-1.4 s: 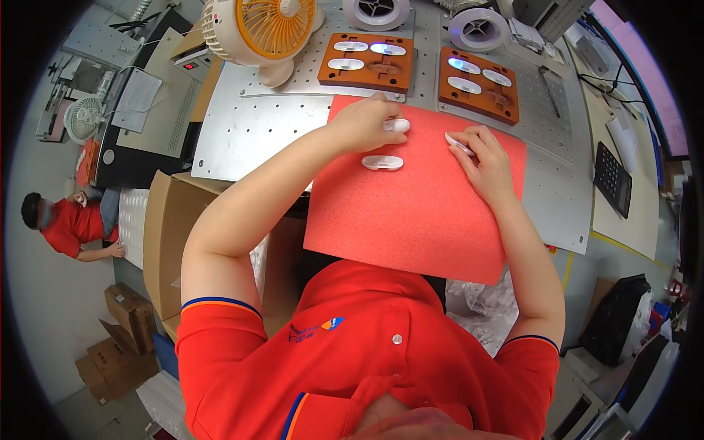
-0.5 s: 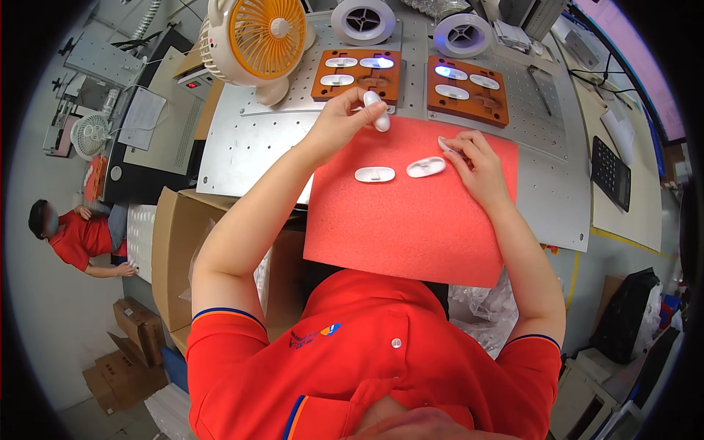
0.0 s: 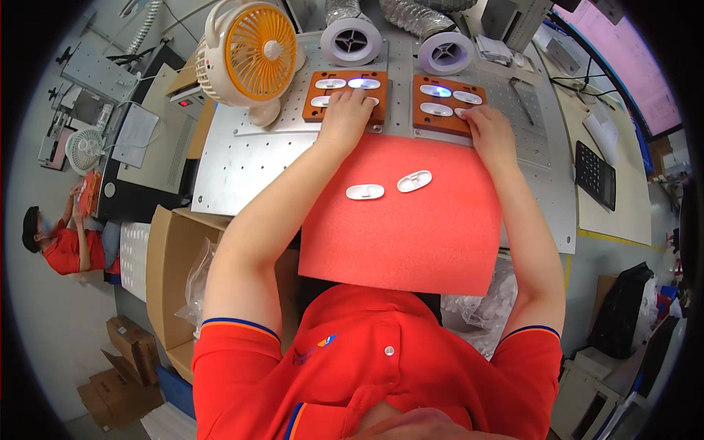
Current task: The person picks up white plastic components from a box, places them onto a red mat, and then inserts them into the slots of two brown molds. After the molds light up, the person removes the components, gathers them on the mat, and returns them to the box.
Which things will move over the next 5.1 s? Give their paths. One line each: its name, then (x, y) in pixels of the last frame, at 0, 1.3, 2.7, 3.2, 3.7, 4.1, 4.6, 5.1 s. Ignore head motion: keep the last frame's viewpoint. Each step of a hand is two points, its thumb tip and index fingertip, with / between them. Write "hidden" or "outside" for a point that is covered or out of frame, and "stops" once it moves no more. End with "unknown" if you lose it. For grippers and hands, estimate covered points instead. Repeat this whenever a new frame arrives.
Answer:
bunch of white plastic components: hidden hidden (220, 287) (358, 187) (408, 180) (402, 178) (397, 171) (399, 172)
left hand: (365, 116)/(372, 104) (267, 294)/(267, 261) (215, 286)/(213, 271) (353, 208)/(361, 173) (401, 216)/(416, 174) (400, 201)/(399, 145) (390, 205)/(388, 145) (399, 197)/(400, 147)
right hand: (469, 121)/(464, 114) (386, 181)/(379, 172) (386, 180)/(378, 171) (408, 181)/(411, 146) (408, 184)/(413, 148) (417, 168)/(416, 148) (403, 179)/(405, 153) (407, 171)/(409, 149)

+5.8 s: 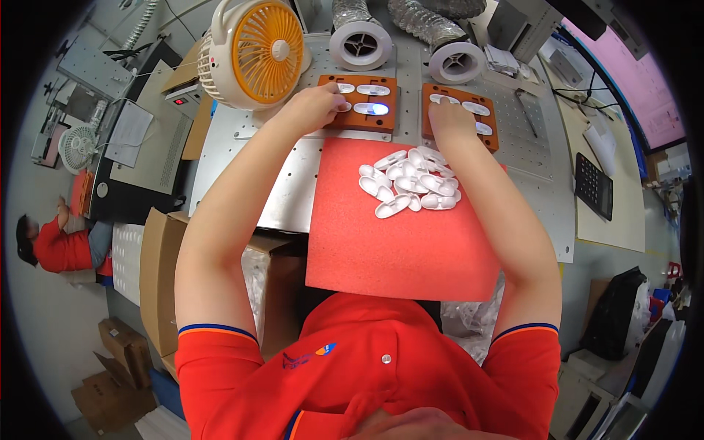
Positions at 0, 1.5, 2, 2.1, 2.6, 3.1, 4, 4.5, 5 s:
stack of white plastic components: hidden (373, 85) (427, 86) (456, 106) hidden hidden hidden hidden hidden
handful of white plastic components: hidden (470, 104) (485, 98) (481, 110) (510, 170) (515, 192) (490, 203) hidden hidden
left hand: (332, 107)/(341, 103) (363, 96)/(369, 83) (435, 101)/(418, 84) (469, 121)/(449, 99) (464, 170)/(473, 157) (478, 159)/(478, 150) (492, 167)/(509, 170) (450, 222)/(459, 225) (417, 237)/(425, 239)
right hand: (439, 120)/(437, 116) (480, 115)/(474, 102) (484, 102)/(477, 95) (492, 108)/(476, 95) (529, 164)/(517, 152) (529, 175)/(515, 172) (498, 183)/(481, 180) (476, 294)/(477, 291) (546, 163)/(546, 146)

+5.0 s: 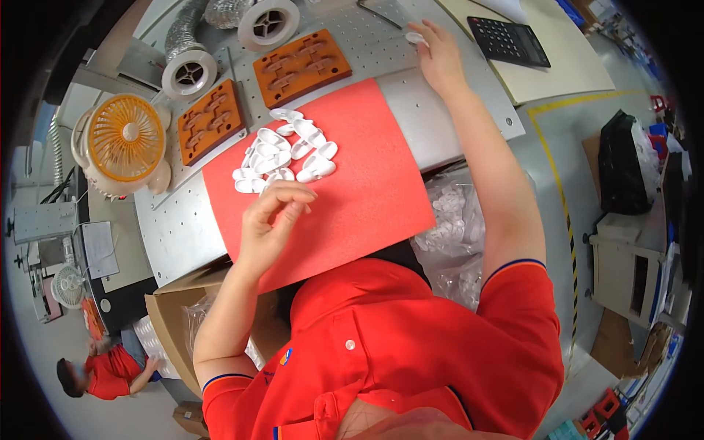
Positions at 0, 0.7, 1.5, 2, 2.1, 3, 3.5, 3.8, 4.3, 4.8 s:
white oval plastic component: hidden hidden (209, 176) (201, 111) (192, 120) stops
white oval plastic component: hidden hidden (308, 146) (219, 97) (209, 104) (214, 101) stops
white oval plastic component: hidden hidden hidden hidden hidden (230, 164) (289, 54) (282, 58) (271, 63) (271, 63)
white oval plastic component: hidden hidden hidden hidden hidden (353, 101) (311, 37) (305, 48) stops
white oval plastic component: hidden hidden hidden hidden hidden (251, 146) (251, 146) (251, 146) (250, 146) (208, 140)
white oval plastic component: hidden hidden hidden hidden hidden hidden hidden hidden (321, 130) (290, 94)
left hand: (297, 203)/(307, 200) (243, 190)/(244, 181) (214, 181)/(212, 175) (198, 131)/(202, 109) (205, 134)/(205, 113) (231, 170)/(237, 158) (289, 66)/(291, 55) (277, 82)/(291, 57) (244, 147)/(242, 140) (213, 145)/(214, 140)
right hand: (427, 43)/(412, 27) (462, 208)/(457, 200) (305, 153)/(300, 143) (223, 110)/(216, 100) (231, 115)/(217, 105) (374, 106)/(349, 100) (324, 46)/(313, 33) (324, 55)/(306, 47) (348, 126)/(335, 127) (310, 93)/(307, 89)

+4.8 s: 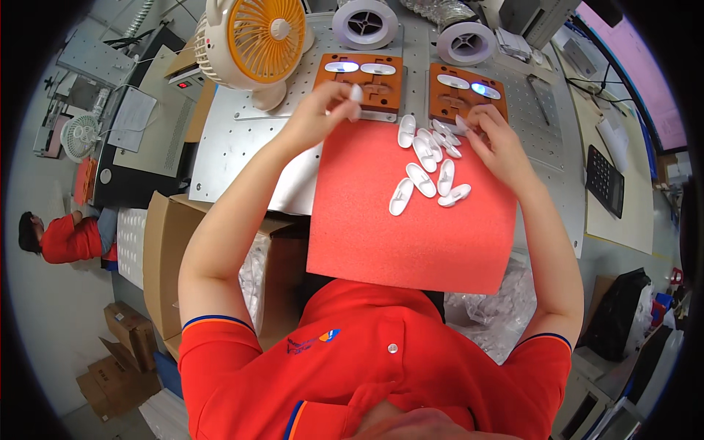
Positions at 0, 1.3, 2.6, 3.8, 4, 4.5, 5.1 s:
bunch of white plastic components: (430, 161) (430, 161) (421, 167) (415, 162) stops
white oval plastic component: (355, 100) (338, 85) stops
white oval plastic component: (462, 124) (454, 101) stops
white oval plastic component: (407, 131) (400, 102) (375, 87) stops
white oval plastic component: hidden (452, 132) (488, 110) stops
left hand: (354, 107)/(355, 103) (397, 109)/(397, 103) (383, 106)/(390, 78) (419, 173)/(423, 134) (419, 172)/(423, 135) (417, 171)/(421, 146) (416, 170)/(420, 148)
right hand: (469, 132)/(468, 126) (454, 134)/(457, 130) (424, 171)/(429, 144) (424, 150)/(425, 145) (424, 151)/(424, 145) (515, 428)/outside outside

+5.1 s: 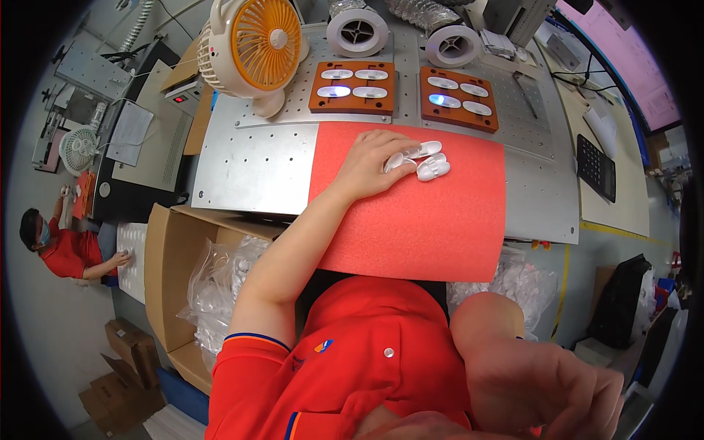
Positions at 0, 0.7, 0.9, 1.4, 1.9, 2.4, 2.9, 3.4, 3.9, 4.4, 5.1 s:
left hand: (411, 167)/(414, 146) (407, 167)/(411, 144) (407, 162)/(411, 136) (397, 143)/(403, 131) (398, 146)/(405, 136) (398, 147)/(404, 137) (399, 148)/(406, 138) (399, 148)/(405, 138) (401, 148)/(406, 139) (399, 148)/(406, 139) (374, 136)/(383, 128)
right hand: outside (322, 421)/(310, 430) (384, 237)/(372, 237) (411, 163)/(417, 137) (414, 162)/(418, 140) stops

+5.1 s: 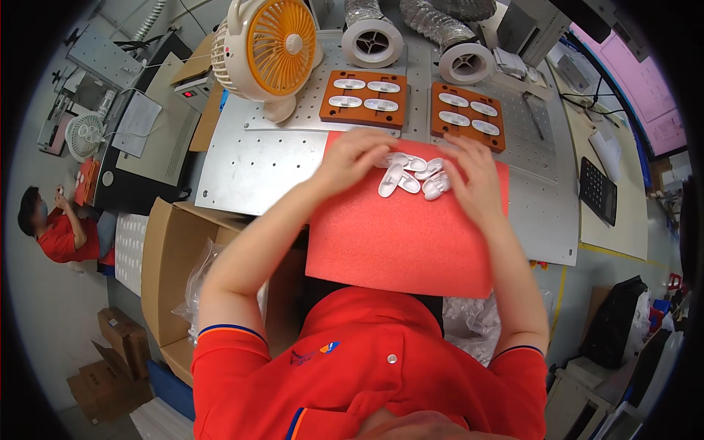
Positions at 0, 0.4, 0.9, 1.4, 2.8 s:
stack of white plastic components: hidden hidden (386, 85) (386, 101) hidden
stack of white plastic components: hidden hidden (475, 101) (481, 122) hidden
left hand: (384, 151)/(393, 143) (344, 105)/(351, 103) (379, 90)/(381, 83) (374, 110)/(386, 92) (371, 163)/(376, 157)
right hand: (448, 164)/(445, 148) (457, 123)/(449, 119) (481, 107)/(479, 99) (486, 129)/(482, 116) (505, 237)/(508, 222)

